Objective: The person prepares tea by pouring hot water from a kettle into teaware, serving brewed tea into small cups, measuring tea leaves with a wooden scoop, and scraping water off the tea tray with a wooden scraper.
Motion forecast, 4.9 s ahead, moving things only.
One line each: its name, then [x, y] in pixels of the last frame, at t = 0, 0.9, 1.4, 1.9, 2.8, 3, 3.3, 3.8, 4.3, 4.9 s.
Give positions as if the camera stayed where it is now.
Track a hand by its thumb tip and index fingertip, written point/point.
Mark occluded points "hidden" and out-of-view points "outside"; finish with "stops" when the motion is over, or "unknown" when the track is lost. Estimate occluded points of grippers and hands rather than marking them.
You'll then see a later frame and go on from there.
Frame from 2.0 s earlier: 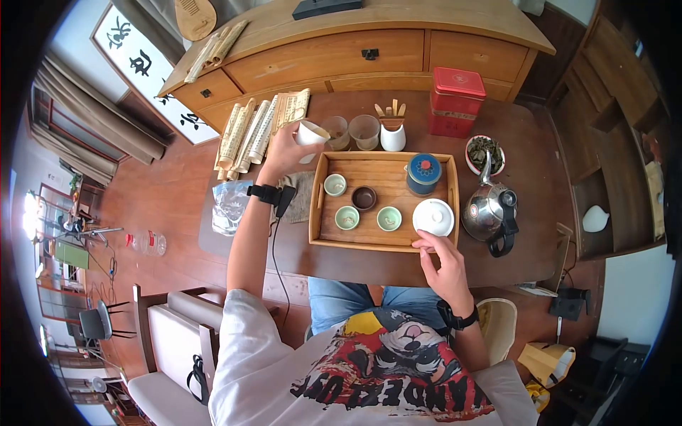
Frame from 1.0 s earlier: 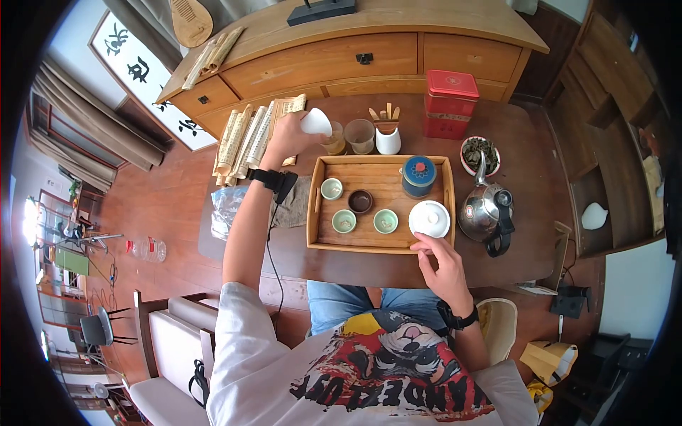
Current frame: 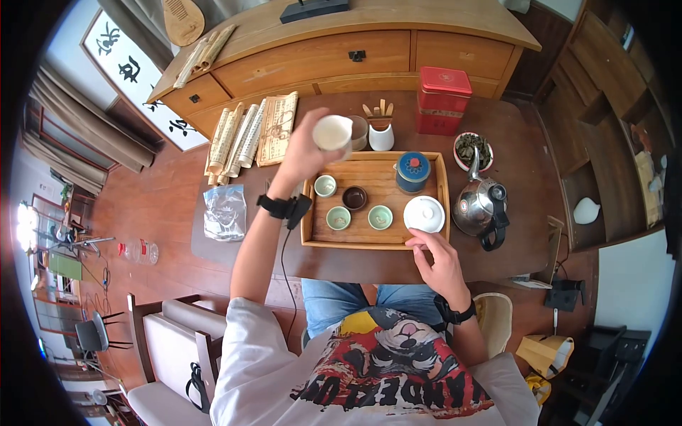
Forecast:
white porcelain pitcher: [332, 134] [373, 166] stops
small green teacup: [338, 218] [338, 218] [337, 217] [320, 183] [327, 180] [328, 170] [322, 168] stops
small green teacup: [379, 217] [379, 217] [372, 218] [375, 218] [351, 195] [349, 195] [341, 195] [320, 191] stops
dark brown teacup: [355, 198] [355, 198] [355, 198] [355, 198] [346, 202] [344, 203] [341, 205] [320, 203] stops
white gaiwan lid: [424, 214] [424, 214] [424, 214] [424, 214] [424, 214] [424, 214] [424, 214] [424, 214] [421, 214] [391, 218]
left hand: [342, 151]/[329, 114] [364, 190]/[347, 159] [351, 227]/[335, 203] [329, 192]/[316, 163] [331, 193]/[322, 161] [332, 184]/[317, 148] [322, 184]/[309, 150] [305, 242]/[295, 221] [342, 250]/[335, 229] [352, 253]/[347, 234]
right hand: [417, 248]/[413, 230] [402, 246]/[399, 226] [370, 230]/[376, 197] [374, 232]/[382, 199] [348, 209]/[360, 181] [346, 210]/[358, 182] [338, 209]/[351, 180] [329, 207]/[338, 182] [422, 215]/[432, 203] [393, 224]/[401, 213]

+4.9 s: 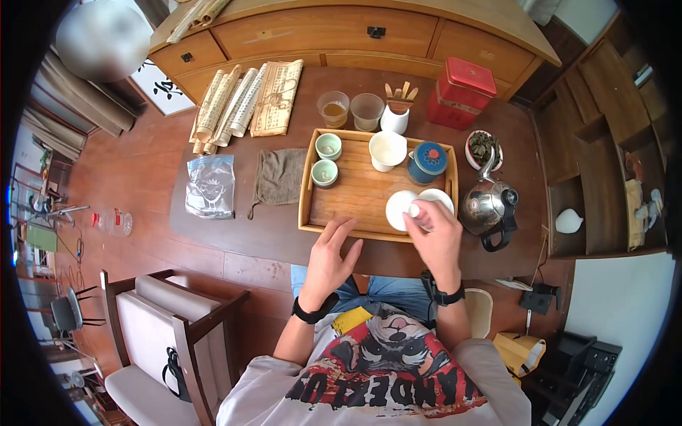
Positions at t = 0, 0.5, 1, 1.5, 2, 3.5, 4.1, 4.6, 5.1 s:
white gaiwan lid: [404, 210] [357, 207] [359, 206] [359, 206] [359, 206] [359, 206] [359, 206] hidden hidden
white gaiwan bowl: [438, 201] [438, 201] [433, 209] [412, 216] [389, 228] [341, 233] [317, 224] [403, 185] [438, 190]
slender wooden tea scoop: hidden hidden hidden hidden hidden [414, 85] [384, 158] [457, 203] [493, 215]
left hand: [359, 243]/[355, 222] [358, 241]/[357, 222] [371, 241]/[370, 221] [392, 242]/[387, 201] [390, 249]/[381, 203] [355, 254]/[329, 214] [336, 244]/[300, 205] [428, 207]/[380, 160] [454, 211]/[426, 166]
right hand: [406, 216]/[416, 205] [359, 213]/[368, 203] [418, 221]/[454, 189] [402, 234]/[438, 185] [384, 253]/[407, 193] [425, 73]/[427, 74] [420, 143]/[432, 136] [463, 208]/[476, 207] [492, 221]/[504, 215]

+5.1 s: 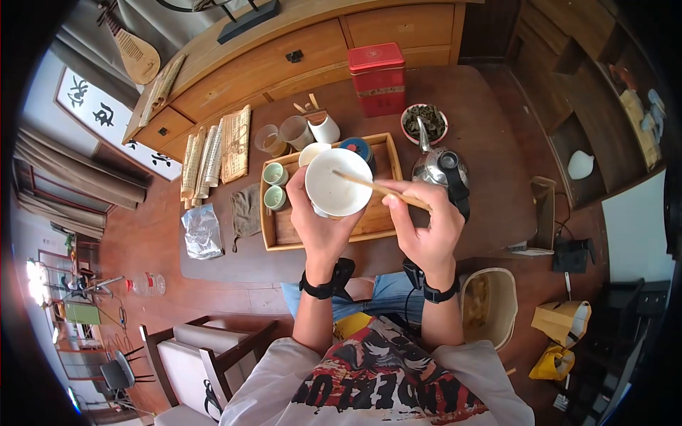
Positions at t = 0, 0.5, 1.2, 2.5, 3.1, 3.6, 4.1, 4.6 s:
white gaiwan bowl: [339, 183] [337, 175] [323, 170] [319, 181] [315, 180] [318, 181] [327, 180] [252, 151]
slender wooden tea scoop: [382, 190] [367, 179] [352, 171] [343, 178] [361, 179] [362, 185] [375, 179] [386, 180]
left hand: [367, 197]/[313, 166] [364, 188]/[310, 159] [351, 181]/[298, 155] [341, 196]/[295, 164] [337, 193]/[293, 163] [339, 194]/[298, 163] [344, 195]/[308, 160] [266, 162]/[238, 137]
right hand: [388, 196]/[395, 185] [375, 189]/[384, 181] [360, 178]/[367, 170] [352, 187]/[361, 178] [374, 183]/[385, 177] [371, 191]/[384, 183] [389, 183]/[404, 177] [402, 185]/[415, 179]

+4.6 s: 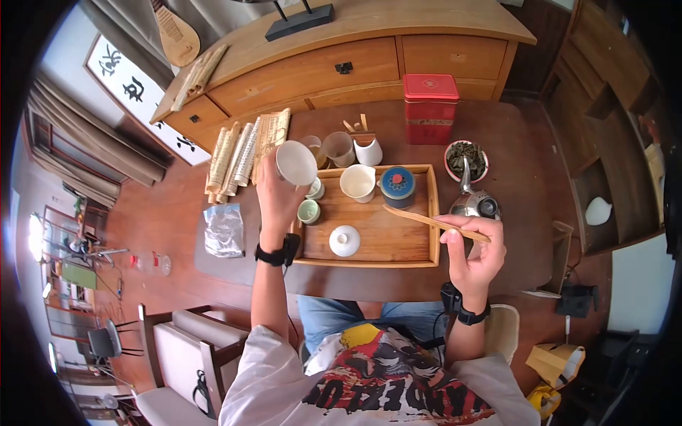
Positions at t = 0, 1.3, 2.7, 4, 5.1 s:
white gaiwan bowl: [296, 164] [352, 144] [406, 238] [384, 230] [384, 230]
slender wooden tea scoop: [435, 223] [481, 212] [450, 234] [403, 231] [403, 231]
steel gooseneck kettle: [475, 209] [475, 209] [475, 209] [475, 209] [482, 232]
left hand: [309, 177]/[284, 148] [369, 162]/[341, 124] [419, 264]/[396, 209] [391, 253]/[382, 209] [475, 228]/[474, 189]
right hand: [449, 229]/[462, 226] [487, 223]/[490, 213] [474, 230]/[473, 225] [492, 235]/[496, 232] [518, 233]/[510, 229]

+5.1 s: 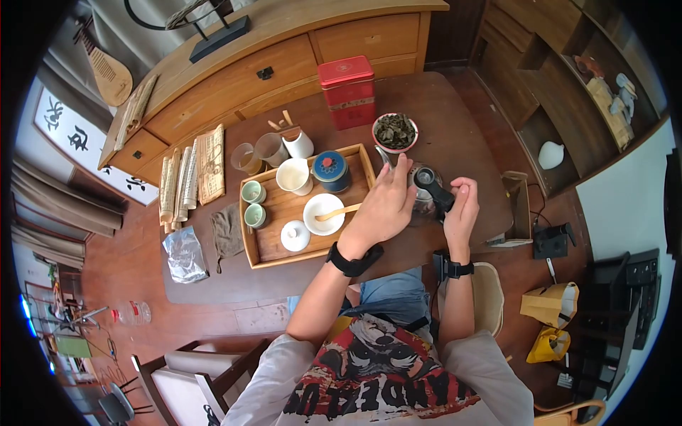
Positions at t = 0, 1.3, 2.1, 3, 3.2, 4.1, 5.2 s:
white gaiwan bowl: [324, 214] [319, 210] [376, 133] stops
slender wooden tea scoop: [340, 212] [338, 218] [409, 156] [412, 142] [396, 146] [409, 145] [425, 136]
steel gooseneck kettle: [425, 194] [415, 184] stops
left hand: [413, 189]/[404, 153] [334, 221]/[286, 182] [376, 154]/[365, 85] [371, 144]/[372, 77] [377, 146]/[374, 80] [376, 149]/[378, 84] [372, 146]/[373, 81]
right hand: [462, 185]/[453, 184] [353, 229]/[346, 214] [415, 167]/[417, 153] [416, 156]/[419, 143] [398, 156]/[400, 142] [409, 153]/[412, 142] [423, 152]/[427, 138]

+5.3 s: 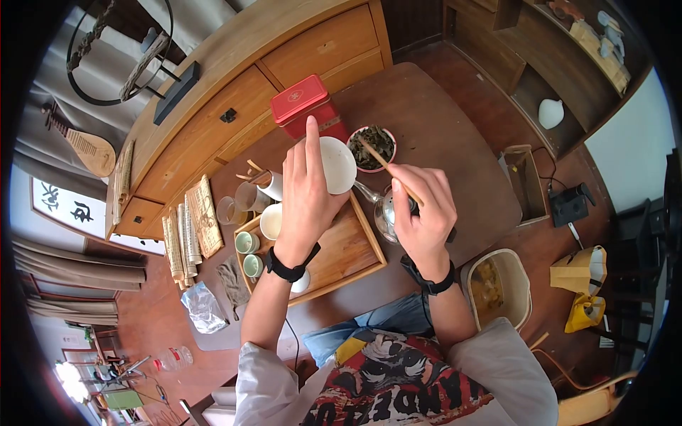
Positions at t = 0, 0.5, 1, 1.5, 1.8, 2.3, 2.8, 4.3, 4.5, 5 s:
white gaiwan bowl: [337, 166] [340, 167] [343, 167] [339, 168] [333, 172] [324, 180] [322, 184] [344, 181] stops
slender wooden tea scoop: [389, 168] [387, 171] [374, 185] [394, 167] [416, 157] [412, 148] [425, 144] [358, 197] [356, 198] [365, 190]
right hand: [395, 181]/[394, 167] [391, 184]/[387, 172] [384, 195]/[378, 181] [401, 177]/[399, 164] [427, 158]/[426, 147] [423, 138]/[416, 140] [435, 133]/[430, 135] [371, 205]/[360, 192] [371, 209]/[357, 196] [389, 202]/[374, 189]

